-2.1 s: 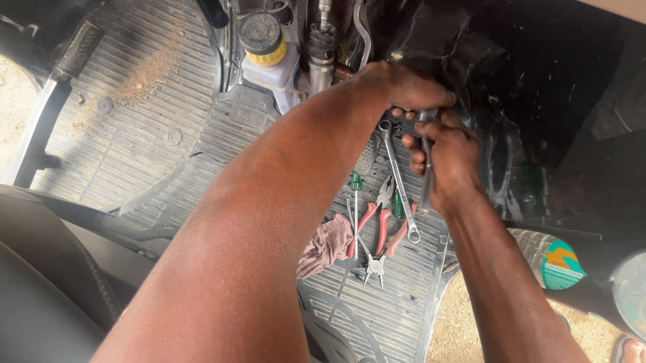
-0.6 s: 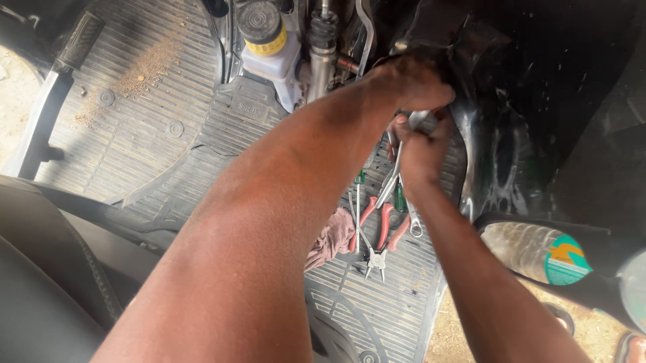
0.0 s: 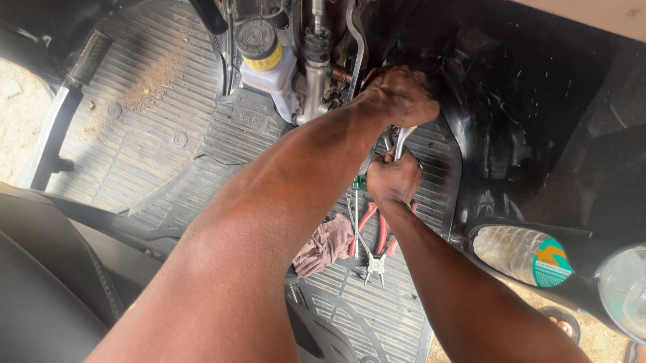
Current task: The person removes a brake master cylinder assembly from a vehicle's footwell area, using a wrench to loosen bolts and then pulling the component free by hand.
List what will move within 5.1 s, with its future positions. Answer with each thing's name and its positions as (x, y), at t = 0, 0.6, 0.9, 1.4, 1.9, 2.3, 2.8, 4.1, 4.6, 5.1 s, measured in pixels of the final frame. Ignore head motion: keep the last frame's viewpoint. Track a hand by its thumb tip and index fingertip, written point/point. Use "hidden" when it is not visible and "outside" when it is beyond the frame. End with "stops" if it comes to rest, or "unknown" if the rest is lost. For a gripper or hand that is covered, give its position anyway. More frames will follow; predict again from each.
silver ratchet handle: (399, 153) (397, 153) (400, 149) (410, 157) (419, 160) (430, 149) (421, 148) (401, 162) (419, 151) (405, 150)
socket with extension bar: (343, 76) (340, 76) (399, 104) (402, 103) (405, 102) (401, 104) (402, 108) (400, 106) (404, 106) (404, 101)
left hand: (408, 123)/(409, 117) (442, 90)/(417, 105) (394, 98)/(393, 96) (387, 100)/(392, 95) (384, 102)/(396, 96) (380, 103)/(398, 97) (380, 108)/(400, 87) (379, 110)/(405, 79) stops
right hand: (381, 159)/(387, 163) (415, 100)/(407, 103) (428, 97)/(410, 102) (456, 99)/(427, 110) (430, 93)/(408, 112) (429, 98)/(411, 100) (402, 125)/(408, 119) (411, 123)/(440, 109) (420, 102)/(403, 109) (394, 119)/(441, 90)

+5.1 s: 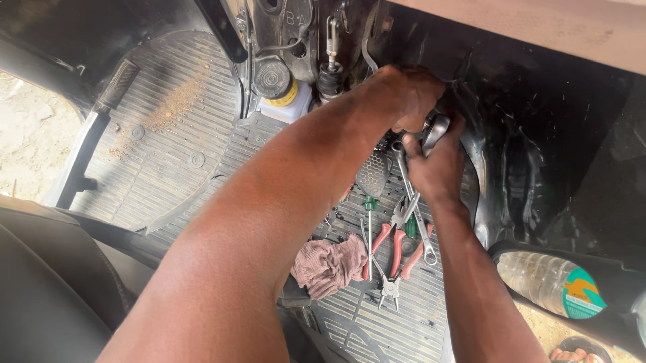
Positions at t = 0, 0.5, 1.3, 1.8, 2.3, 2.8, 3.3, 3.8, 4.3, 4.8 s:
silver ratchet handle: (421, 173) (409, 237) (379, 246) stops
socket with extension bar: (419, 126) (420, 122) (414, 129) (420, 121) (422, 123) (417, 125) (413, 128) (409, 130) (411, 117) (397, 112)
left hand: (393, 134)/(418, 103) (393, 132)/(416, 101) (391, 134)/(413, 103) (397, 131)/(420, 97) (396, 128)/(412, 106) (399, 134)/(425, 100) (411, 115)/(438, 66) (407, 123)/(423, 93) (386, 107)/(395, 85) (395, 113)/(410, 80)
right hand: (410, 142)/(456, 114) (395, 175)/(411, 173) (421, 113)/(414, 118) (417, 125)/(416, 117) (413, 121)/(417, 117) (415, 126)/(406, 126) (418, 125)/(420, 109) (407, 106)/(397, 122) (396, 110)/(401, 112) (390, 116)/(396, 115)

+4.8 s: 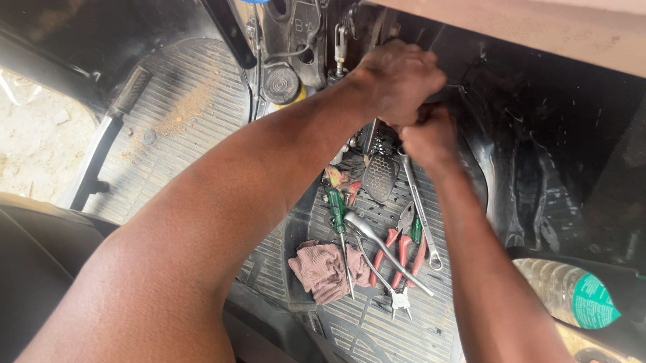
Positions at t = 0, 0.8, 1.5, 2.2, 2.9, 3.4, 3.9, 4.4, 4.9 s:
socket with extension bar: (405, 118) (381, 109) (386, 115) (381, 109) (388, 111) (378, 109) (386, 116) (385, 114) (386, 108)
brake master cylinder with reservoir: (298, 89) (307, 105) (300, 103) (304, 104) (306, 109) (301, 111) stops
left hand: (402, 119)/(418, 87) (311, 107)/(275, 84) (307, 112)/(298, 104) (307, 110)/(299, 105) (306, 112)/(299, 109) (306, 114)/(297, 110) (307, 113)/(295, 109) (306, 114)/(295, 107) (306, 110)/(293, 101)
right hand: (398, 122)/(404, 120) (390, 120)/(389, 112) (402, 107)/(393, 113) (396, 107)/(394, 119) (394, 113)/(401, 105) (395, 118)/(394, 122) (394, 110)/(389, 127) (400, 110)/(393, 118) (393, 116)/(393, 103)

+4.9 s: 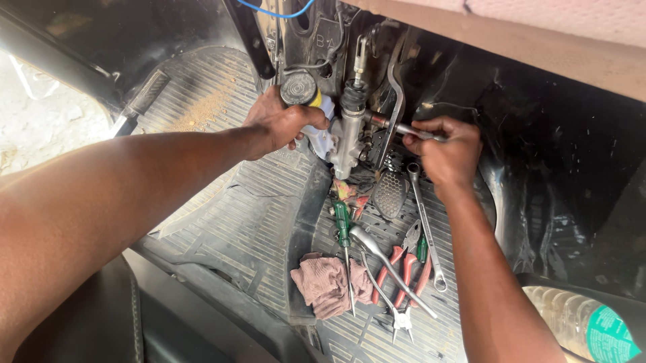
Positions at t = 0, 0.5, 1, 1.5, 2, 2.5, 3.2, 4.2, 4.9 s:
left hand: (325, 126)/(312, 116) (321, 127)/(311, 114) (324, 126)/(307, 111) (324, 126)/(313, 113) (323, 125)/(300, 103) (322, 125)/(312, 113) (322, 126)/(311, 112) (322, 127)/(302, 112) (322, 127)/(310, 116)
right hand: (410, 136)/(410, 123) (415, 134)/(418, 133) (417, 131)/(408, 158) (426, 143)/(413, 150) (416, 148)/(420, 122) (409, 135)/(411, 124) (414, 138)/(404, 146) (416, 139)/(415, 149) (408, 134)/(409, 123)

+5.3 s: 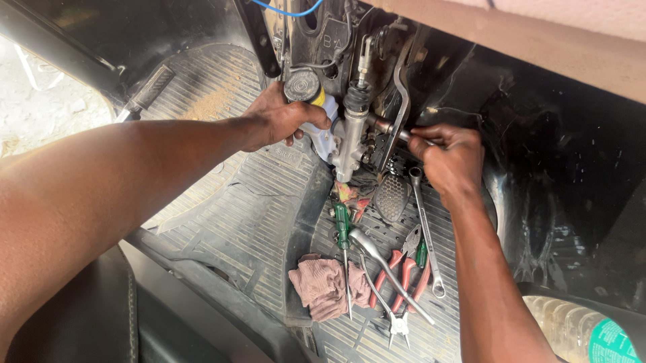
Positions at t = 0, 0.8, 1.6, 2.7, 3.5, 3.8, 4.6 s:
socket with extension bar: (402, 134) (416, 137) hidden (416, 152) hidden hidden hidden
brake master cylinder with reservoir: (337, 128) (335, 127) (335, 126) (324, 184) (343, 194) (337, 206) (339, 203)
left hand: (327, 126)/(315, 114) (326, 129)/(290, 87) (324, 127)/(295, 90) (314, 190)/(306, 159) (350, 199)/(331, 170) (345, 198)/(318, 173) (340, 214)/(320, 193)
right hand: (416, 144)/(417, 137) (417, 152)/(423, 141) (379, 118)/(386, 125) (401, 166)/(405, 164) (421, 155)/(432, 147) (311, 148)/(355, 161) (317, 157)/(340, 147)

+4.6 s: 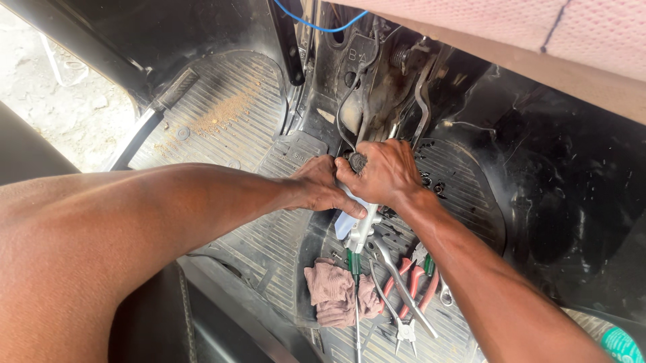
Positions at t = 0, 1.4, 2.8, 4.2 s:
left hand: (359, 219)/(339, 199) (367, 162)/(359, 169) (371, 181)/(364, 149) (356, 178)/(361, 154)
right hand: (340, 164)/(361, 156) (349, 188)/(374, 134) (339, 181)/(398, 117) (347, 189)/(370, 139)

